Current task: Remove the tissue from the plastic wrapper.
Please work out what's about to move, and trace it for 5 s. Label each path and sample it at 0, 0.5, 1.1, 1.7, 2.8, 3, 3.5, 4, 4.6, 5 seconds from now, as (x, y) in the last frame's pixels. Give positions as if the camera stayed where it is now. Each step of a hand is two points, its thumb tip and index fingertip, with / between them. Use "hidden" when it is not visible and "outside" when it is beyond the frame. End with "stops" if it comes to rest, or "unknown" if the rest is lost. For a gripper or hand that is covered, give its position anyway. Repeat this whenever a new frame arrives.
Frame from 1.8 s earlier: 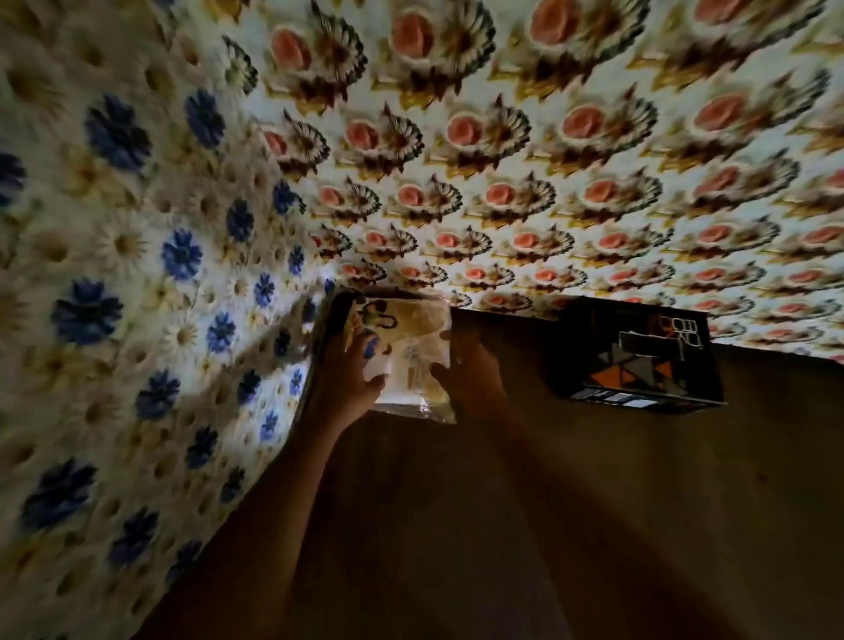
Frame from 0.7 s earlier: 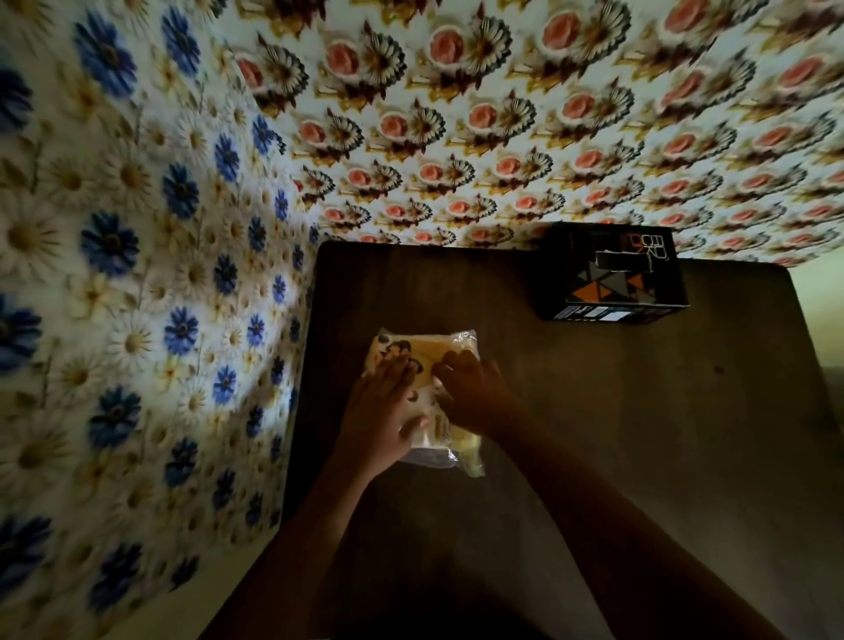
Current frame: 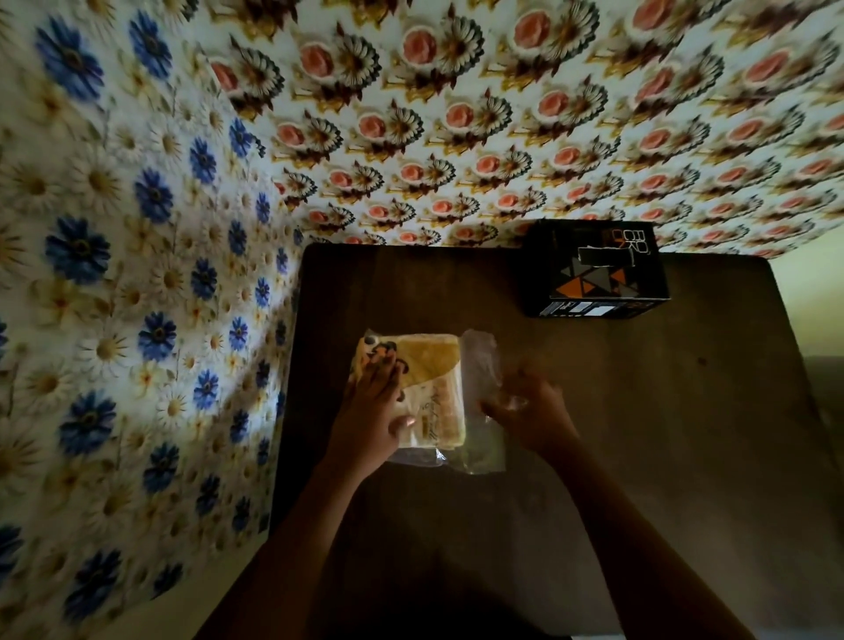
clear plastic wrapper with yellow print: (427, 399) (430, 397) (435, 397) (435, 397) (422, 397) (423, 397) (417, 397) (403, 395) (397, 391) (414, 399)
stack of white tissues with orange border: (411, 392) (415, 391) (414, 390) (416, 390) (410, 392) (411, 392) (410, 395) (427, 398) (510, 398) (572, 422)
left hand: (413, 415)/(395, 360) (412, 415)/(395, 361) (412, 415)/(394, 360) (413, 415)/(395, 360) (376, 383)/(360, 390) (376, 383)/(359, 391) (352, 382)/(357, 381) (347, 370)/(342, 356) (393, 400)/(392, 374) (457, 425)/(432, 368)
right hand: (481, 406)/(500, 401) (497, 396)/(503, 394) (507, 385)/(503, 386) (505, 386)/(497, 397) (448, 386)/(451, 379) (448, 393)/(459, 376) (421, 394)/(431, 383) (439, 398)/(457, 376) (528, 403)/(533, 382) (590, 428)/(590, 401)

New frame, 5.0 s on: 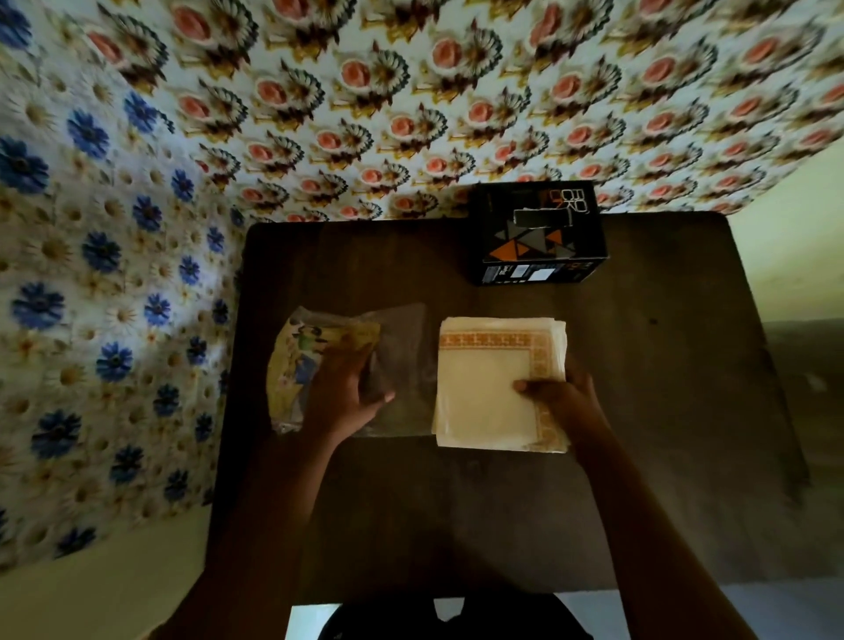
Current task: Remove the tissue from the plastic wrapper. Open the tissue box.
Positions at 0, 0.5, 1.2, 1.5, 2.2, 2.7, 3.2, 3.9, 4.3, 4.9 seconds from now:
clear plastic wrapper with yellow print: (351, 369) (321, 369) stops
stack of white tissues with orange border: (501, 384) (508, 401) (512, 414) (519, 427) (508, 448) stops
black cardboard tissue box: (537, 232) (537, 232) (537, 232) (537, 232) (537, 232) (536, 229) (527, 243) (529, 244) (545, 224) (560, 243)
left hand: (396, 394)/(371, 339) (391, 400)/(369, 354) (492, 408)/(468, 399) (497, 432)/(480, 417) (478, 420)/(444, 390) (512, 239)/(476, 215) (512, 251)/(484, 222) (515, 251)/(484, 220) (528, 222)/(517, 224) (569, 233)/(553, 240)
right hand: (519, 390)/(520, 363) (526, 407)/(526, 385) (536, 421)/(537, 387) (543, 428)/(541, 404) (544, 409)/(553, 407) (621, 240)/(608, 244) (597, 242)/(589, 235) (623, 253)/(619, 236) (653, 239)/(680, 207) (601, 281)/(635, 240)

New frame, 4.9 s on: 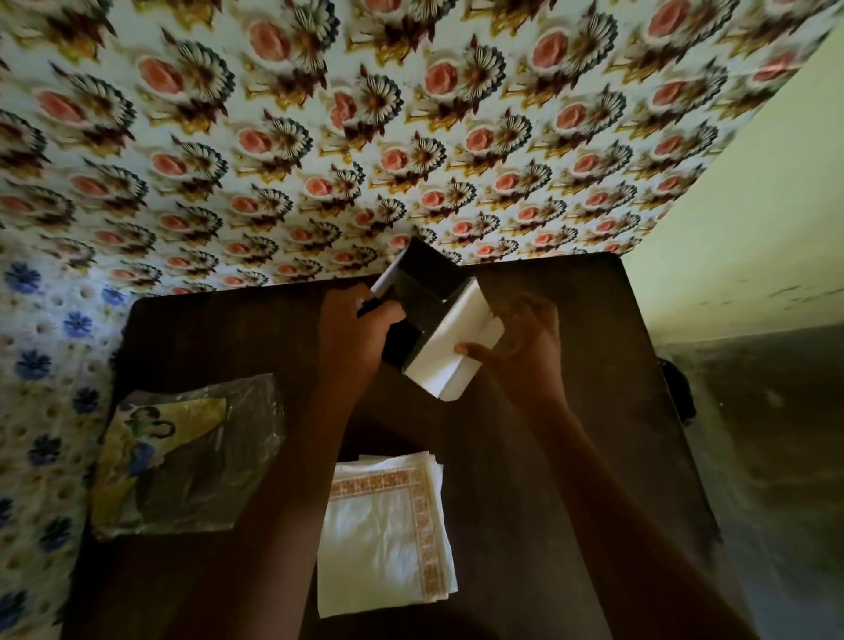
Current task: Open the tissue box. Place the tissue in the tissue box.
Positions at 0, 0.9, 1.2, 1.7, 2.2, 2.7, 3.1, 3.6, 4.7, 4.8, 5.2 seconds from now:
stack of white tissues with orange border: (385, 533) (385, 533) (385, 533) (385, 533) (385, 533) (384, 532) (396, 527) (402, 530) (380, 529) (375, 525) (386, 508)
black cardboard tissue box: (425, 306) (430, 325) (421, 325) (396, 327) (393, 340) (395, 358) stops
left hand: (403, 307)/(391, 314) (367, 331)/(361, 309) (406, 361)/(360, 304) (358, 348)/(333, 307) (319, 366)/(294, 339) (353, 526)/(324, 519) (355, 523)/(342, 501) (386, 519)/(368, 506) (351, 558)/(340, 499) (348, 554)/(334, 498) (347, 542)/(327, 488)
right hand: (458, 347)/(493, 301) (455, 356)/(495, 277) (445, 359)/(474, 308) (432, 361)/(451, 322) (463, 376)/(511, 322) (437, 506)/(438, 493) (437, 519)/(445, 507) (427, 529)/(441, 510) (398, 543)/(420, 497) (396, 536)/(418, 494) (410, 537)/(419, 508)

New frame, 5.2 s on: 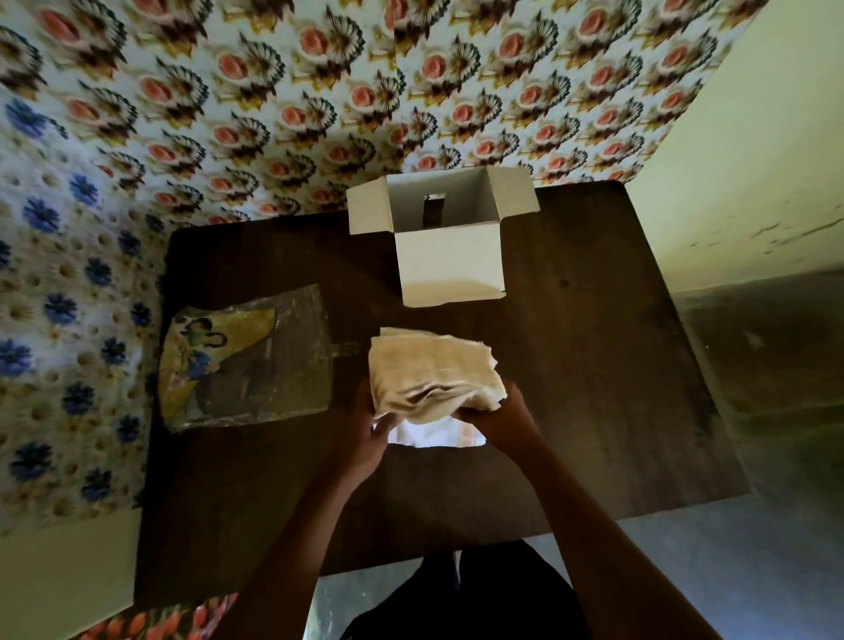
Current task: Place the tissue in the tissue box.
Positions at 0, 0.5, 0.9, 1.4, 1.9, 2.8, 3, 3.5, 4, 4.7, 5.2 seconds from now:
stack of white tissues with orange border: (434, 385) (456, 317) (456, 143) (445, 125) (451, 147) (451, 173) (452, 167) (456, 205) (452, 205) (452, 210) (460, 202)
left hand: (403, 412)/(381, 370) (418, 329)/(391, 287) (426, 171)/(396, 127) (419, 188)/(393, 128) (447, 204)/(415, 162) (431, 229)/(413, 183) (447, 224)/(415, 171) (411, 229)/(420, 195) (418, 203)/(409, 211) (425, 190)/(419, 194) (420, 189)/(405, 170)
right hand: (454, 412)/(460, 390) (486, 347)/(489, 308) (480, 181)/(491, 146) (486, 192)/(493, 118) (487, 204)/(489, 177) (482, 223)/(480, 174) (480, 225)/(479, 182) (484, 213)/(467, 190) (487, 199)/(478, 193) (477, 216)/(462, 190) (494, 203)/(489, 183)

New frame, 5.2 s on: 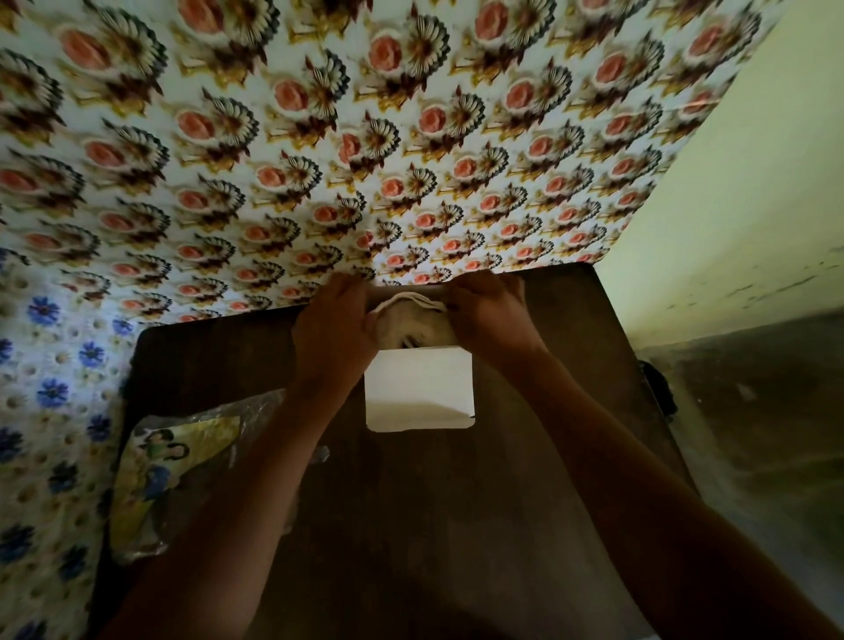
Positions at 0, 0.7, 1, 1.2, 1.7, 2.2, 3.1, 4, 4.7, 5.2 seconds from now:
stack of white tissues with orange border: (411, 322) (411, 322) (411, 322) (411, 322) hidden hidden hidden (437, 334) (410, 308) (401, 294)
black cardboard tissue box: (417, 350) (426, 349) (428, 349) (429, 351) (431, 336) (430, 329) (451, 335) (444, 346) (410, 315) (403, 302)
left hand: (380, 306)/(365, 287) (401, 335)/(389, 304) (356, 356)/(384, 313) (381, 396)/(394, 318) (403, 329)/(381, 270) (394, 310)/(381, 280) (397, 305)/(401, 299) (434, 386)/(403, 328) (396, 319)/(390, 314) (378, 292)/(333, 285)
right hand: (456, 314)/(450, 294) (432, 328)/(447, 292) (452, 333)/(443, 313) (477, 342)/(446, 308) (457, 341)/(460, 266) (457, 334)/(463, 271) (495, 326)/(488, 282) (487, 346)/(480, 345) (423, 304)/(449, 296) (418, 283)/(432, 287)

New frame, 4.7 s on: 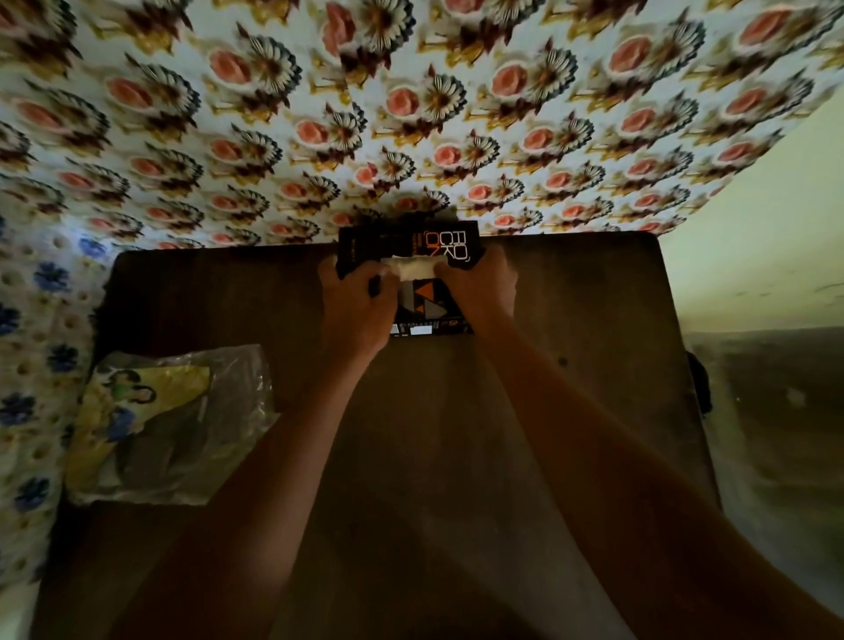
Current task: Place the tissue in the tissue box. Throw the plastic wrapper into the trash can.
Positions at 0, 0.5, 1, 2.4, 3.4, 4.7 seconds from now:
clear plastic wrapper with yellow print: (171, 426) (171, 426) (171, 426) (211, 448) (223, 447) (213, 475)
stack of white tissues with orange border: (415, 268) (407, 249) (405, 248) hidden hidden hidden
black cardboard tissue box: (411, 278) (407, 260) (405, 263) (389, 273) stops
left hand: (396, 280)/(390, 272) (379, 242)/(326, 227) (356, 264)/(322, 241) (201, 463)/(186, 396) (193, 453)/(194, 447) (182, 492)/(190, 466)
right hand: (432, 265)/(468, 258) (428, 238)/(448, 244) (450, 261)/(477, 249) (230, 442)/(217, 426) (216, 481)/(227, 447) (206, 528)/(232, 468)

